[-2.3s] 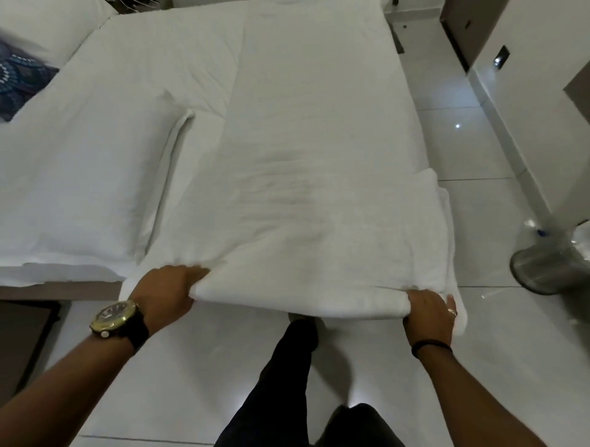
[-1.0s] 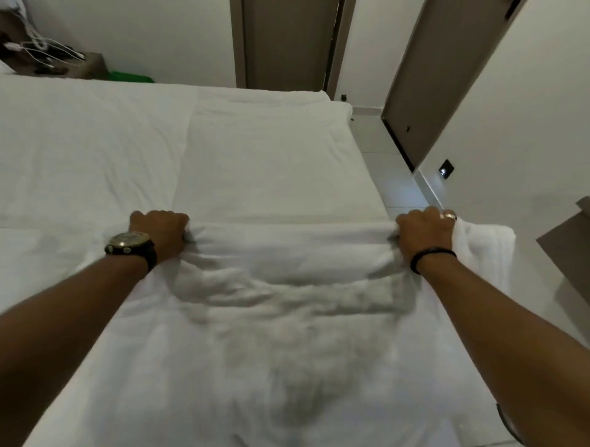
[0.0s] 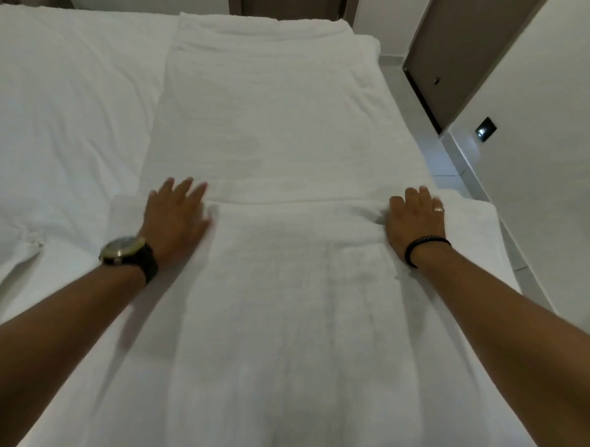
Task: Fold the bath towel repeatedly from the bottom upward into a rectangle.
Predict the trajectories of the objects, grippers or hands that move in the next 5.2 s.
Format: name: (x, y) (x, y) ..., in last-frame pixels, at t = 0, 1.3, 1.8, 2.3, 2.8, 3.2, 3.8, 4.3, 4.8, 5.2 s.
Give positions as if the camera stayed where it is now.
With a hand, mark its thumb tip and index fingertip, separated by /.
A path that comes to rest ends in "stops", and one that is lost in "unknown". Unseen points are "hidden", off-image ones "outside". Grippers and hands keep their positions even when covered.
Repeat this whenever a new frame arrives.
white bath towel: (295, 221) (305, 266) (304, 267) outside outside hidden (287, 403) (287, 305) (283, 305) (288, 318)
left hand: (209, 215)/(201, 186) outside/(256, 396) outside/(153, 428) outside unknown
right hand: (399, 214)/(399, 201) outside/(339, 397) (451, 441)/(435, 420) outside outside unknown

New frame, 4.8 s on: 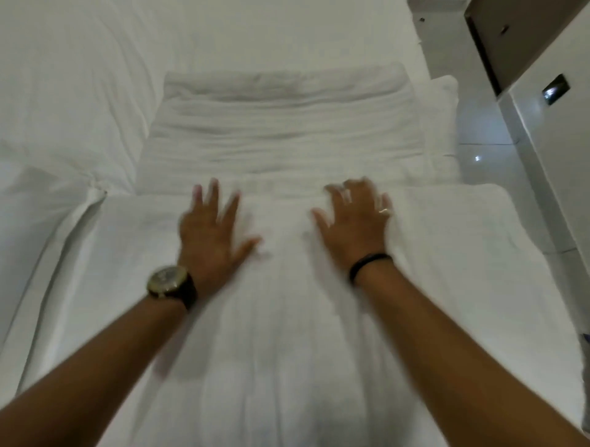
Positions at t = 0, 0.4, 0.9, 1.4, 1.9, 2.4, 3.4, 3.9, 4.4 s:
white bath towel: (300, 253) (303, 264) (298, 275) (283, 299) outside outside (286, 315) (297, 313) (297, 322)
left hand: (257, 240)/(239, 199) (207, 260)/(174, 225) (206, 435)/(184, 353) (147, 439)/(166, 409) outside unknown
right hand: (321, 216)/(335, 196) (434, 245)/(472, 219) (384, 429)/(406, 367) (418, 429)/(401, 402) outside outside (362, 199)/(388, 210) (383, 249)/(411, 217) (331, 377)/(357, 322)

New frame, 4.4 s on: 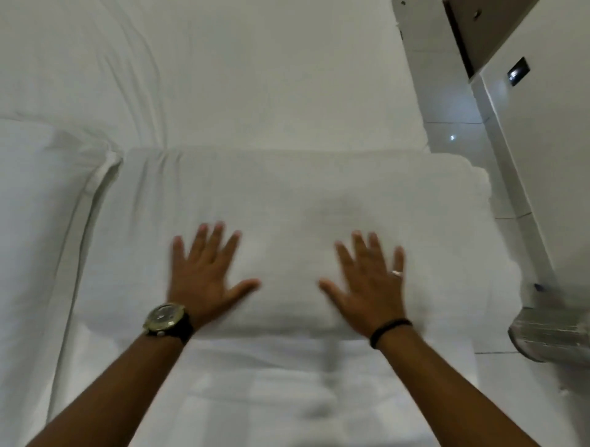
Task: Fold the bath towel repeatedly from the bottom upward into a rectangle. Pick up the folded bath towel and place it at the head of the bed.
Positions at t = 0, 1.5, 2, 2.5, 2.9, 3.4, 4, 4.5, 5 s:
white bath towel: (300, 244) hidden hidden (309, 263) (308, 292) (298, 261) (300, 263) (292, 286) outside

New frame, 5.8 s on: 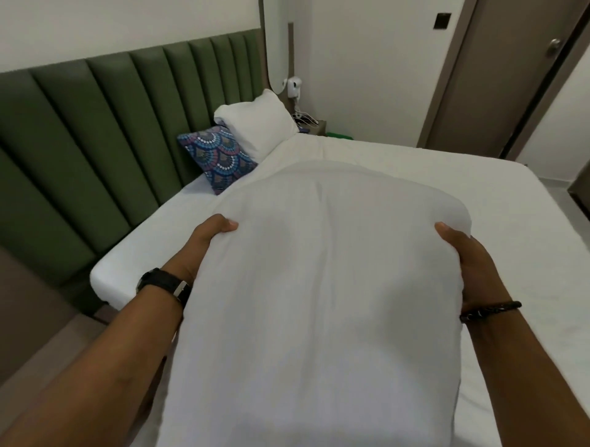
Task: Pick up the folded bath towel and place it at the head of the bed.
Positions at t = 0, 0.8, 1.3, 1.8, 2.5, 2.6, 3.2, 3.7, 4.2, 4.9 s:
white bath towel: (323, 313) (153, 183) (159, 209) (146, 214) (146, 216) (149, 219) (149, 219) (150, 216) (195, 208) (195, 208)
white pillow: (573, 245) (573, 245) (573, 245) (573, 245) (573, 245) (573, 245) (573, 245) (573, 245) (325, 303) (297, 278)
left hand: (233, 225)/(248, 227) (123, 155)/(129, 156) (143, 206)/(147, 215) (111, 226)/(114, 229) (133, 247)/(125, 234) (132, 249)/(123, 237) (149, 234)/(140, 221) (165, 221)/(155, 216) (279, 237)/(272, 244) (264, 212)/(265, 220)
right hand: (439, 227)/(419, 222) (227, 155)/(227, 154) (202, 211)/(206, 221) (170, 247)/(179, 253) (158, 232)/(165, 223) (187, 219)/(197, 210) (181, 187)/(194, 177) (196, 207)/(211, 203) (343, 250)/(366, 266) (335, 231)/(349, 245)

